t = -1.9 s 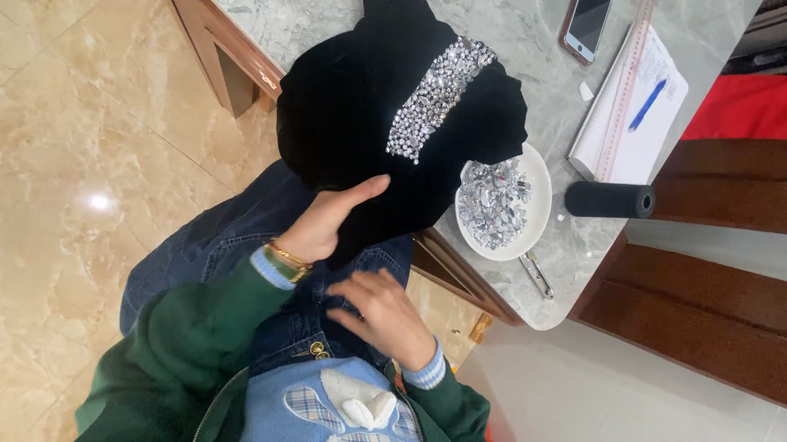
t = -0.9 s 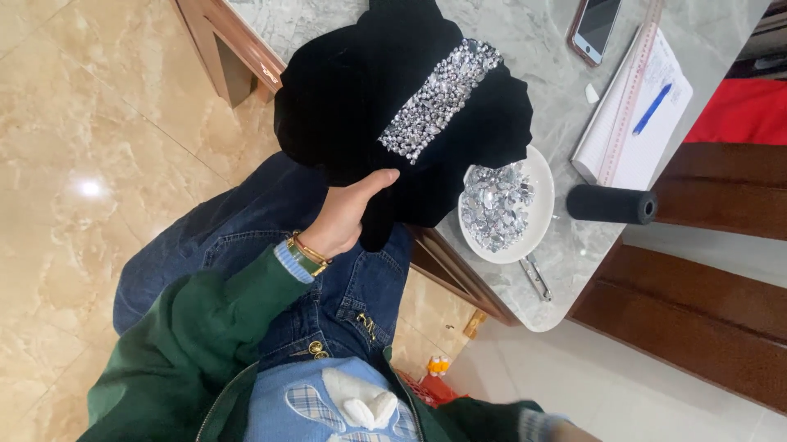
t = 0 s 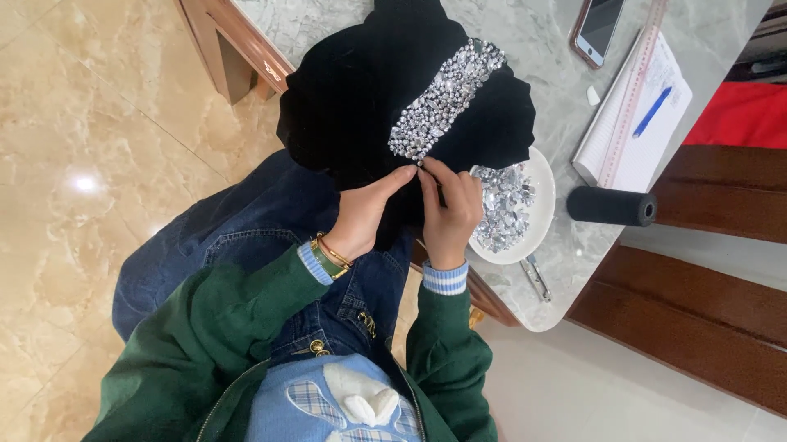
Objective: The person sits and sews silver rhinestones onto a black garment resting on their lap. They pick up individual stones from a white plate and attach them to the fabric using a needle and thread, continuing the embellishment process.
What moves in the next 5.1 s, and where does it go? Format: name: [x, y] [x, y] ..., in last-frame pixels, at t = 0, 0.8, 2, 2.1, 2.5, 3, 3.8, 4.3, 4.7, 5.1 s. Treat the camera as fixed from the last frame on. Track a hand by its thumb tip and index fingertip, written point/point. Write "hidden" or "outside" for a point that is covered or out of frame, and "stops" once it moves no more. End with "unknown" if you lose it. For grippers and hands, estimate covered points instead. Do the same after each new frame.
sewing needle with black thread: [418, 166] [427, 167] [426, 171] [426, 171] [423, 170] [427, 173] stops
left hand: [416, 176]/[405, 164] [416, 184]/[407, 171] [416, 183]/[409, 170] [417, 185]/[410, 171] [417, 184]/[410, 170] [414, 177]/[409, 169] [425, 184]/[418, 176] stops
right hand: [424, 169]/[425, 161] [432, 169]/[432, 164] [430, 174]/[432, 168] [430, 174]/[432, 168] [429, 175]/[427, 165] [435, 182]/[434, 166] [441, 181]/[439, 170] [438, 176]/[431, 165] [446, 185]/[441, 173] [434, 182]/[434, 174]

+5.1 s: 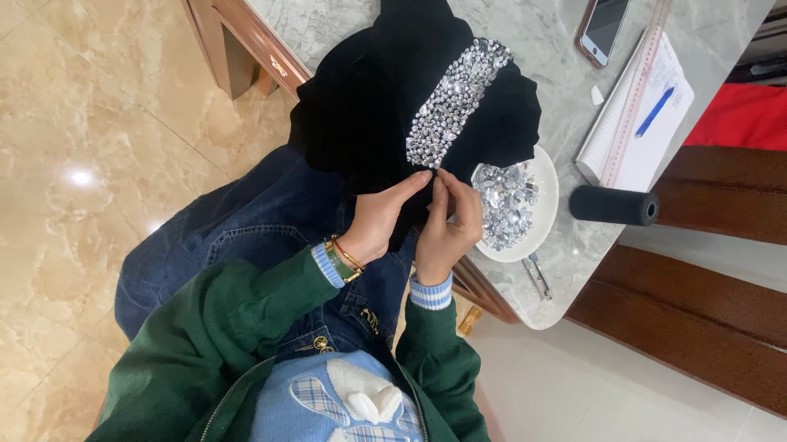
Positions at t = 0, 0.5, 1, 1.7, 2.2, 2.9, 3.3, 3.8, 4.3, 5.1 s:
black garment with rhinestone band: [412, 113] [411, 113] [413, 109] [419, 109] [428, 112] [432, 116] [433, 117] [431, 119] stops
sewing needle with black thread: [437, 173] [434, 171] [434, 169] [448, 177] [453, 179] stops
left hand: [432, 182]/[423, 172] [431, 183]/[423, 173] [434, 172]/[424, 167] [448, 179]/[437, 172] [447, 183]/[448, 185] [447, 188]/[444, 209] [450, 190]/[445, 212] [450, 196]/[446, 205] [452, 202]/[448, 197] [462, 176]/[448, 182]
right hand: [442, 178]/[442, 171] [442, 175]/[438, 165] [450, 172]/[442, 162] [451, 184]/[458, 165] [446, 187]/[461, 169] [448, 188]/[464, 170] [452, 187]/[464, 173] stops

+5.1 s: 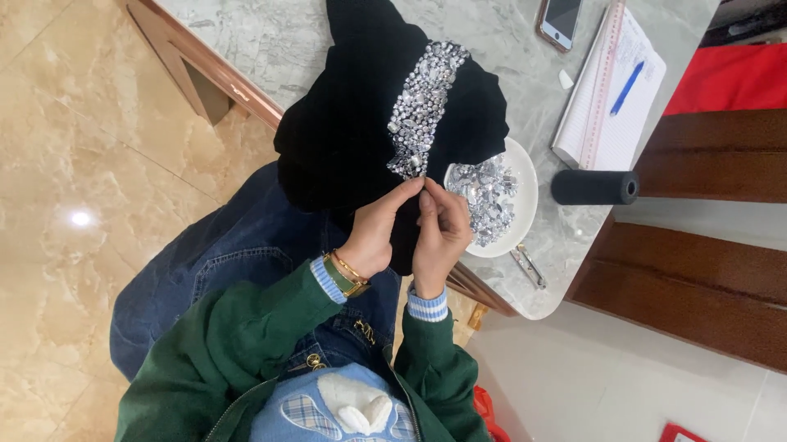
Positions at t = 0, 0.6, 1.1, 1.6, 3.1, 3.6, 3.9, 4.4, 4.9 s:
black garment with rhinestone band: [386, 124] [388, 123] [390, 123] [383, 143] [373, 146] [376, 146] stops
sewing needle with black thread: [424, 184] [417, 187] [412, 190] [426, 206] [372, 248] [368, 265] [368, 262] [392, 232] [413, 204]
left hand: [428, 180]/[418, 187] [428, 195]/[416, 194] [413, 195]/[397, 183] [390, 225]/[373, 204] [385, 219]/[368, 207] [383, 212]/[366, 204] [386, 229]/[376, 214] [383, 225]/[375, 210] [362, 220]/[354, 209]
right hand: [426, 192]/[430, 179] [421, 196]/[433, 196] [421, 194]/[420, 181] [450, 199]/[441, 211] [377, 246]/[374, 249] [371, 262]/[369, 262] [370, 263]/[370, 259] [362, 271]/[357, 271] [418, 212]/[416, 202]

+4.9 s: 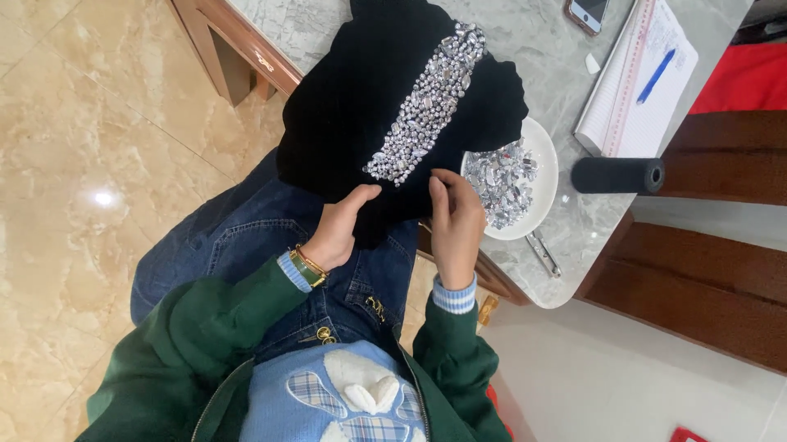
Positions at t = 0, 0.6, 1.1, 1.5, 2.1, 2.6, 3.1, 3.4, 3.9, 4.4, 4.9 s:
sewing needle with black thread: [432, 173] [403, 171] [441, 160] [436, 166] [430, 176] [424, 183] [422, 186] [421, 188] [419, 191] [412, 188] hidden
left hand: [379, 191]/[370, 182] [392, 195]/[381, 176] [419, 171]/[421, 174] [399, 188]/[398, 181] [403, 206]/[401, 191] [403, 205]/[396, 185] [405, 201]/[400, 180] [408, 195]/[396, 174] [409, 193]/[394, 174] [411, 192]/[396, 171] [406, 191]/[387, 170]
right hand: [436, 180]/[434, 172] [408, 172]/[413, 187] [447, 161]/[449, 170] [505, 245]/[501, 234] [527, 277]/[538, 266] [426, 190]/[430, 178] [430, 195]/[418, 182] [431, 198]/[413, 182] [430, 198]/[424, 187] [420, 193]/[414, 185] [528, 245]/[529, 235]

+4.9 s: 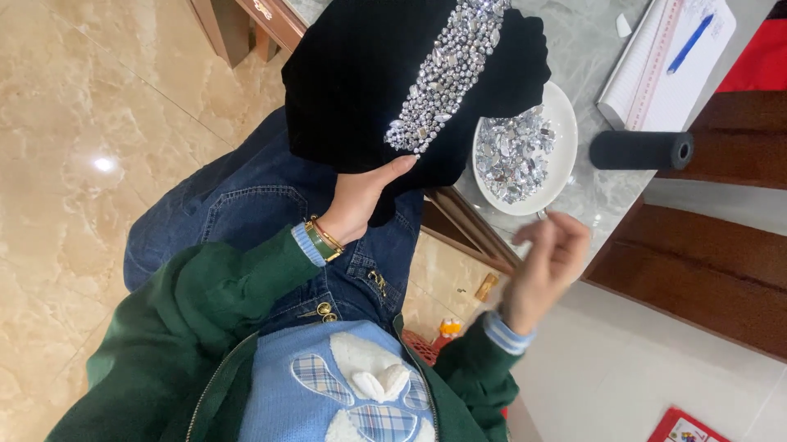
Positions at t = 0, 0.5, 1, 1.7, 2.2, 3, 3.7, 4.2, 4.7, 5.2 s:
sewing needle with black thread: hidden hidden hidden hidden [434, 162] [433, 171] [433, 178] [425, 166] stops
left hand: [416, 159]/[395, 137] [417, 164]/[396, 143] [405, 167]/[407, 159] [405, 176]/[403, 171] [408, 176]/[400, 160] [418, 167]/[405, 147] [422, 166]/[405, 146] stops
right hand: [544, 222]/[547, 211] [449, 204]/[450, 194] [629, 302]/[636, 288] [571, 286]/[571, 289] [438, 168]/[443, 163] [434, 174]/[428, 156] [443, 185]/[441, 179] [433, 177]/[432, 168] [433, 173]/[431, 164] [435, 166]/[431, 163]

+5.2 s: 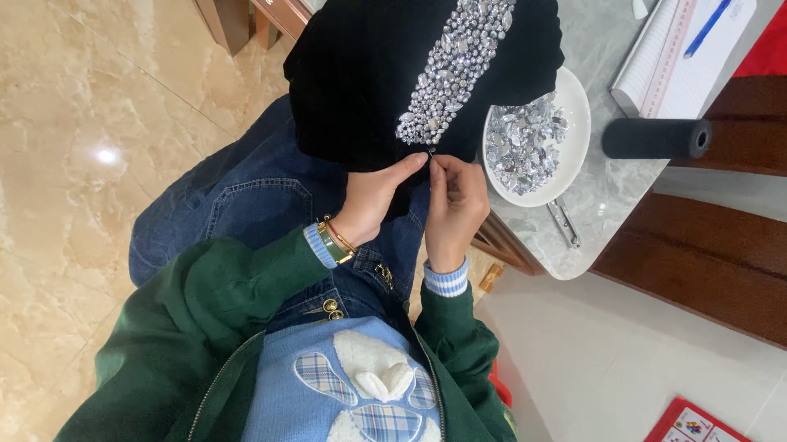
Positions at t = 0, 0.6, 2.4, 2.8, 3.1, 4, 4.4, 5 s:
left hand: [432, 160]/[412, 139] [436, 162]/[416, 140] [426, 159]/[399, 126] [427, 157]/[403, 132] [427, 167]/[419, 152] [423, 167]/[420, 153] [416, 170]/[416, 160] [397, 163]/[394, 149]
right hand: [441, 159]/[437, 155] [443, 162]/[440, 158] outside outside [506, 221]/[508, 218] [476, 155]/[465, 149] [482, 177]/[485, 162] [517, 208]/[526, 198]

